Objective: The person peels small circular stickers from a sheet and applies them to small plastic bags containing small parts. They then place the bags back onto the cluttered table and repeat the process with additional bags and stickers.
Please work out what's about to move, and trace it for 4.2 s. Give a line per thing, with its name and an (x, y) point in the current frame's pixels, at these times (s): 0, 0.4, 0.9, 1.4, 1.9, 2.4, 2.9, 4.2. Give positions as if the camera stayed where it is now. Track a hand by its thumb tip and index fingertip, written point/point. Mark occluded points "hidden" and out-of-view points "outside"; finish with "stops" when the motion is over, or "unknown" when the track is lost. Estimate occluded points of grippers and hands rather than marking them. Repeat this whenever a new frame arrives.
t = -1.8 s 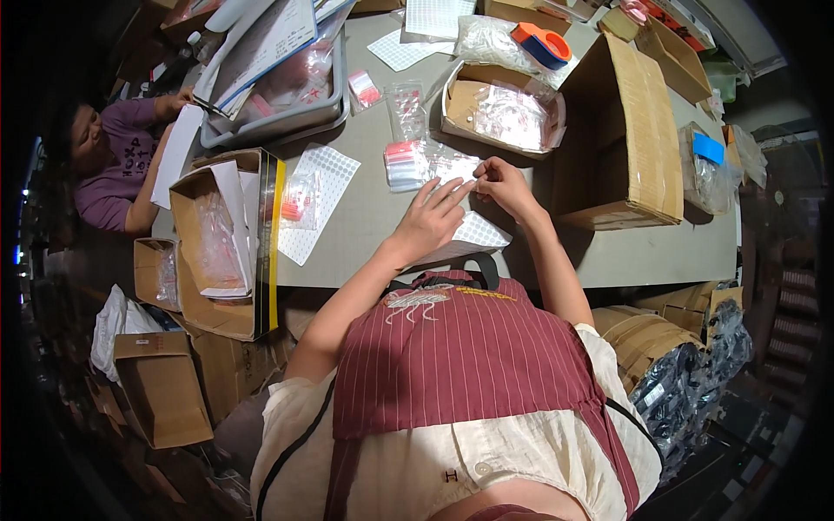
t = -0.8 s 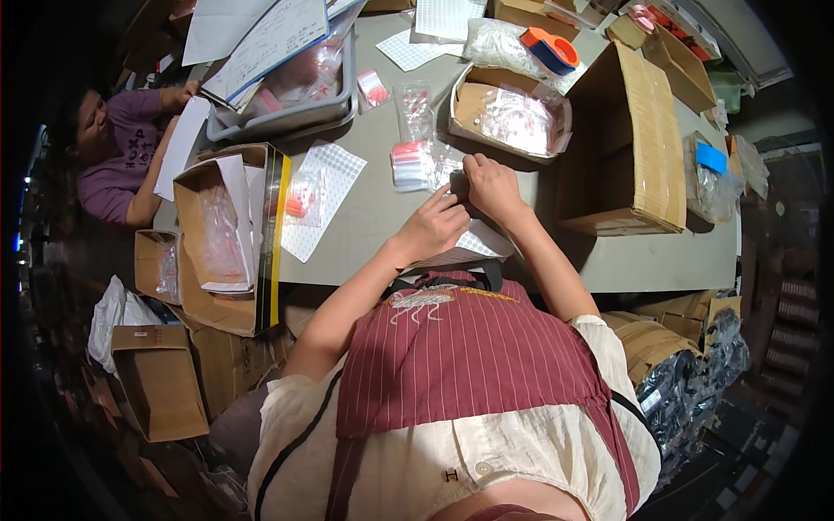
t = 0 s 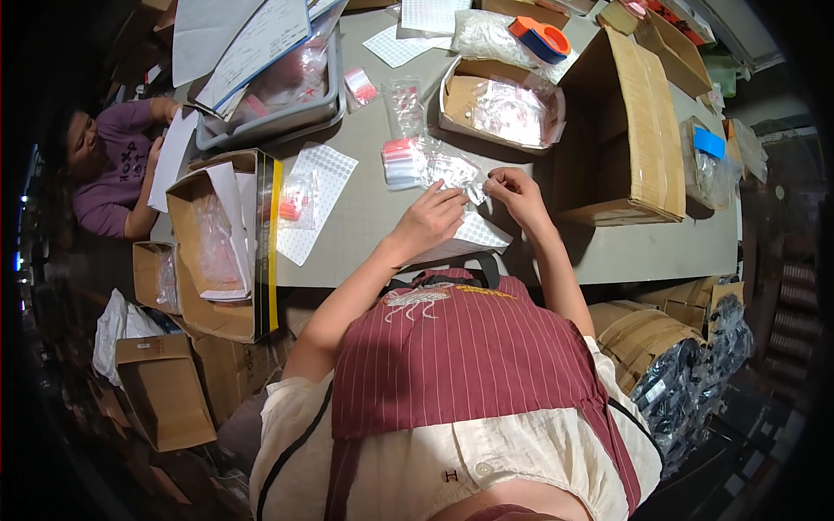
white sheet of round stickers: (469, 233) (469, 233) (469, 233) (469, 233) (456, 222) (449, 227) (451, 219) (444, 227)
small clear bag with parts: (474, 189) (458, 186) (465, 191) (520, 116) hidden hidden hidden hidden
left hand: (459, 218)/(459, 211) (458, 221)/(457, 213) (458, 219)/(457, 211) (457, 217)/(456, 211) (450, 203)/(453, 186) (447, 202)/(448, 185) (450, 204)/(449, 187) (441, 196)/(437, 192)
right hand: (485, 185)/(490, 188) (473, 199)/(474, 193) (482, 189)/(479, 181) (525, 120)/(523, 114) (479, 222)/(487, 205) (474, 208)/(476, 197) (466, 196)/(464, 178) (468, 204)/(470, 198)

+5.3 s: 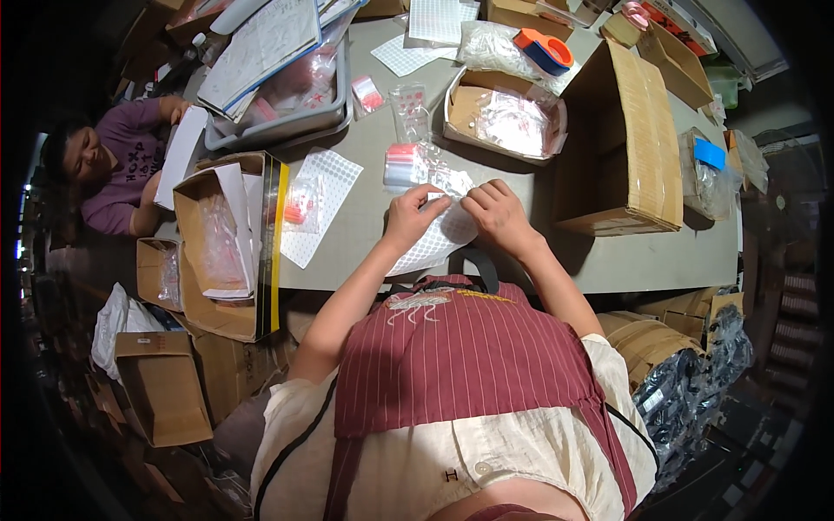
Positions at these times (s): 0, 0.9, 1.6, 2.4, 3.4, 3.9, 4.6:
white sheet of round stickers: (438, 237) (450, 235) (458, 239) (449, 245) (449, 253) (445, 259) (445, 265)
left hand: (446, 202)/(439, 198) (453, 228)/(460, 205) (453, 228)/(462, 216) (454, 226)/(462, 212) (456, 221)/(461, 206) (454, 223)/(461, 200) (456, 223)/(462, 199)
right hand: (476, 212)/(471, 205) (466, 190)/(469, 190) (451, 181)/(451, 174) (472, 209)/(473, 200) (464, 270)/(455, 244) (460, 283)/(451, 258) (445, 313)/(452, 248)

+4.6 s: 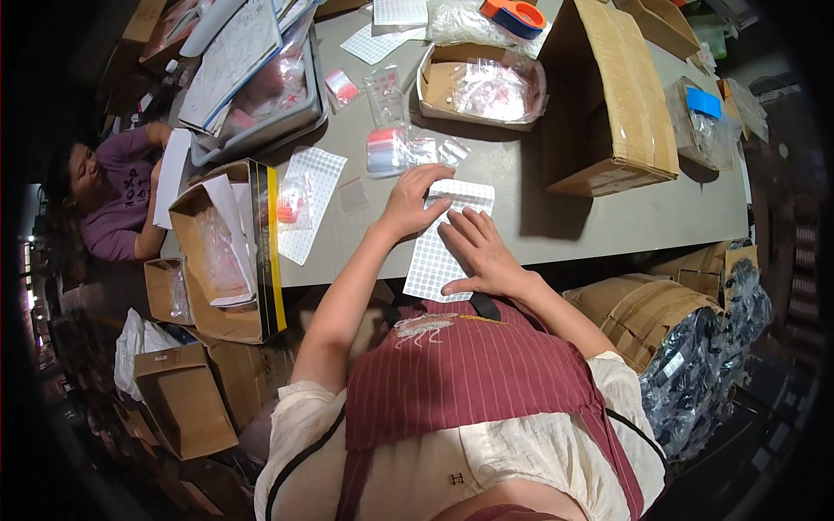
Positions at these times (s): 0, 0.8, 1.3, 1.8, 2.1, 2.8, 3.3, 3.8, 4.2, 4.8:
white sheet of round stickers: (440, 244) (457, 230) (462, 224) stops
small clear bag with parts: (453, 151) (453, 151) (453, 151) (453, 143) (457, 145) (430, 149) (432, 149) (435, 153) (513, 154) (564, 143)
left hand: (446, 200)/(449, 175) (425, 167)/(443, 161) (435, 177)/(443, 170) (431, 184)/(438, 175) (427, 181)/(433, 173) (429, 185)/(436, 177) (424, 182)/(432, 175) stops
right hand: (447, 292)/(445, 225) (485, 267)/(461, 242) (481, 198)/(455, 179) (465, 157)/(461, 144) (472, 152)/(467, 145) (450, 153)/(444, 143) (442, 166)/(438, 157) (460, 160)/(451, 152) (532, 163)/(528, 156) (567, 145)/(572, 139)

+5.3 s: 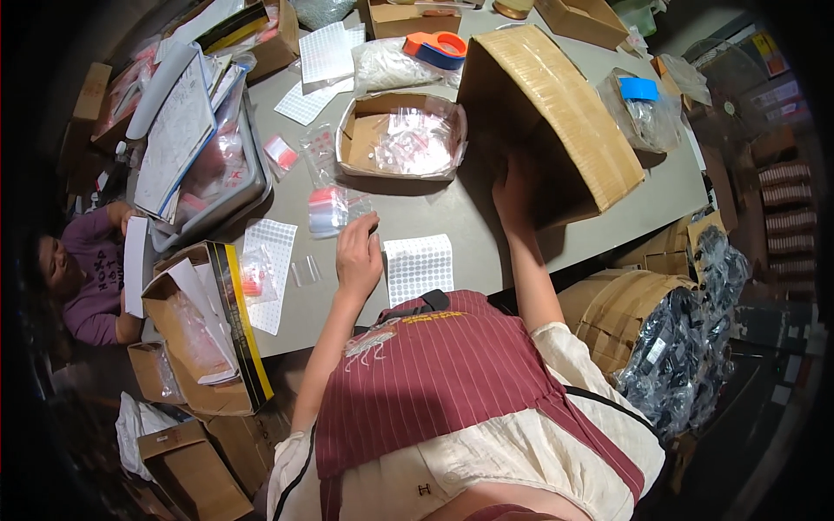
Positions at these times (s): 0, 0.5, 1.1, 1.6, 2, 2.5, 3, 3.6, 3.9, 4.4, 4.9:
tiny dark part: hidden hidden hidden hidden (412, 236) (422, 230) (426, 229) stops
left hand: (372, 238)/(374, 219) (371, 236)/(372, 218) (371, 237)/(377, 229) (360, 237)/(367, 229) (382, 255)/(382, 250) (394, 260)/(390, 255) (391, 260)/(388, 254) (381, 252)/(381, 251) (382, 252)/(382, 249) (388, 258)/(385, 250) (391, 255)/(388, 248)
right hand: (505, 166)/(506, 153) (473, 213)/(468, 199) (439, 161)/(443, 147) (404, 252)/(398, 228) (416, 236)/(412, 236) (429, 228)/(424, 226) (434, 225)/(428, 224) stops

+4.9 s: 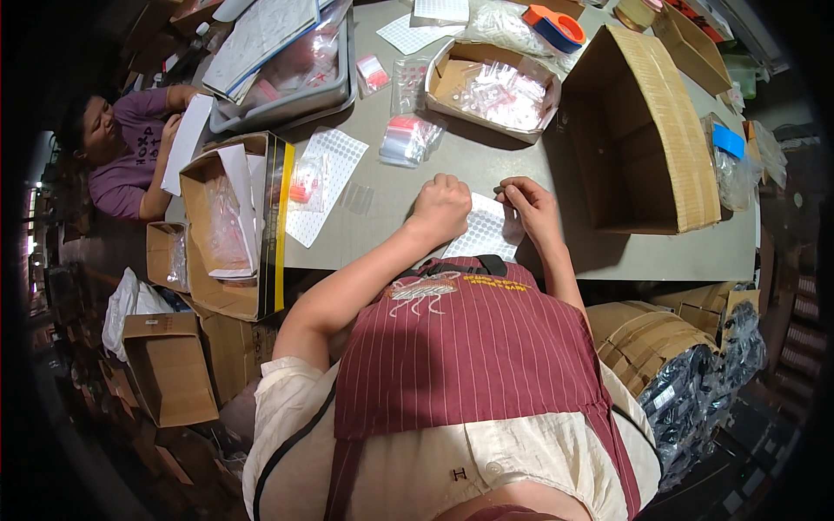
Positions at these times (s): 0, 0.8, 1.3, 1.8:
tiny dark part: (499, 189) (456, 190) (439, 195) (474, 183)
left hand: (453, 207)/(452, 198) (442, 184)/(446, 186) (431, 190)/(436, 189) (318, 123)/(325, 126)
right hand: (507, 188)/(501, 186) (467, 193)/(466, 181) (445, 192)/(443, 191) (479, 175)/(474, 178)

